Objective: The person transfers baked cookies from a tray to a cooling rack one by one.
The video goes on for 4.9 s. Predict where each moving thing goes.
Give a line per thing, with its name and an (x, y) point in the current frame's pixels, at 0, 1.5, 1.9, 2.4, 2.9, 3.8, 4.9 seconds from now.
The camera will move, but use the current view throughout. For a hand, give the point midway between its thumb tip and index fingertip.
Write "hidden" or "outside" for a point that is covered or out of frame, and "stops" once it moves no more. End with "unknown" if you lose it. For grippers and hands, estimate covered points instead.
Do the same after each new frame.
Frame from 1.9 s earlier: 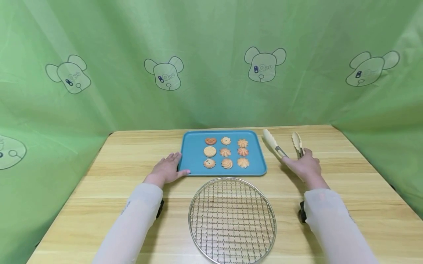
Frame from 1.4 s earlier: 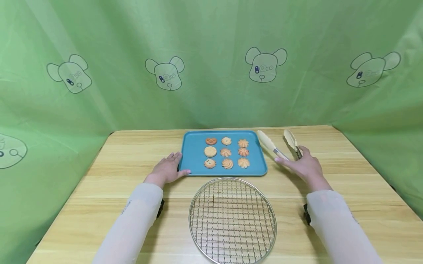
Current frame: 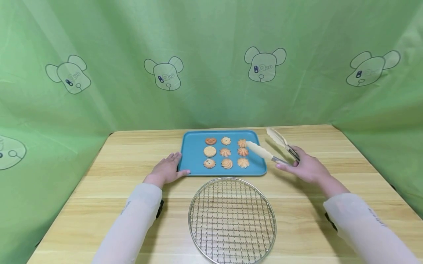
metal tongs with cream tips: (282, 154) (269, 162) (269, 164) (267, 165) (268, 164) (266, 164) (249, 182)
golden flower-shaped cookie: (243, 163) (243, 163) (243, 163) (243, 163) (243, 161) (239, 159) (219, 183)
right hand: (294, 154) (286, 163) (285, 165) (283, 165) (283, 165) (283, 164) (267, 182)

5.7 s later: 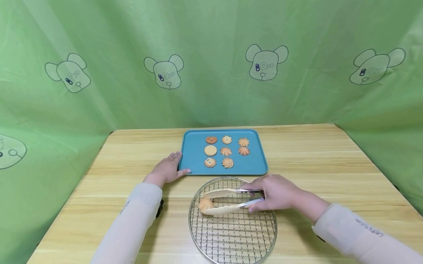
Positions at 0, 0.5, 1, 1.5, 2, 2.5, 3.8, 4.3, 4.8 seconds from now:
metal tongs with cream tips: (239, 199) (232, 207) (231, 211) (231, 209) (235, 194) (239, 181) (247, 168) stops
golden flower-shaped cookie: (206, 205) (201, 216) (200, 222) stops
right hand: (253, 198) (249, 206) (247, 209) (247, 206) (250, 192) (255, 180) (263, 167) stops

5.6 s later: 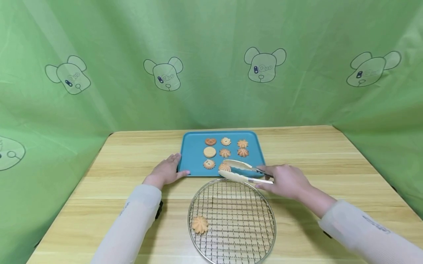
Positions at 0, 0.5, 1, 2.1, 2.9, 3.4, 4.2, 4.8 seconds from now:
metal tongs with cream tips: (250, 175) (247, 186) (247, 199) (245, 222) (246, 225) (244, 213) (245, 189) (250, 173)
round swirl cookie: (225, 169) (219, 183) (217, 201) (216, 234) (218, 241) stops
right hand: (266, 175) (264, 186) (264, 199) (263, 218) (262, 222) (261, 210) (260, 188) (266, 173)

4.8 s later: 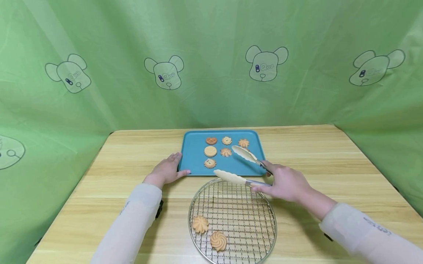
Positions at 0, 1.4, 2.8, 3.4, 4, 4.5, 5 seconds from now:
metal tongs with cream tips: (251, 173) (260, 163) (261, 161) (262, 163) (263, 177) (265, 187) (267, 200)
browned ridged star cookie: (244, 152) (244, 152) (244, 151) (238, 153) (233, 171) (232, 184) (233, 200)
right hand: (267, 173) (276, 164) (277, 164) (278, 165) (280, 178) (282, 187) (284, 199)

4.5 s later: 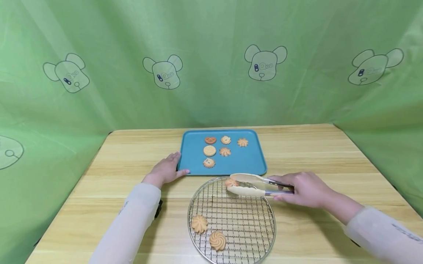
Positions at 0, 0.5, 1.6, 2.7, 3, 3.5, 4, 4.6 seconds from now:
metal tongs with cream tips: (264, 187) (266, 199) (272, 222) (272, 221) (270, 209) (267, 191) (263, 176) (258, 163)
browned ridged star cookie: (231, 183) (232, 200) (240, 234) (241, 241) stops
right hand: (281, 187) (283, 199) (288, 218) (288, 217) (287, 206) (283, 191) (278, 176) (275, 163)

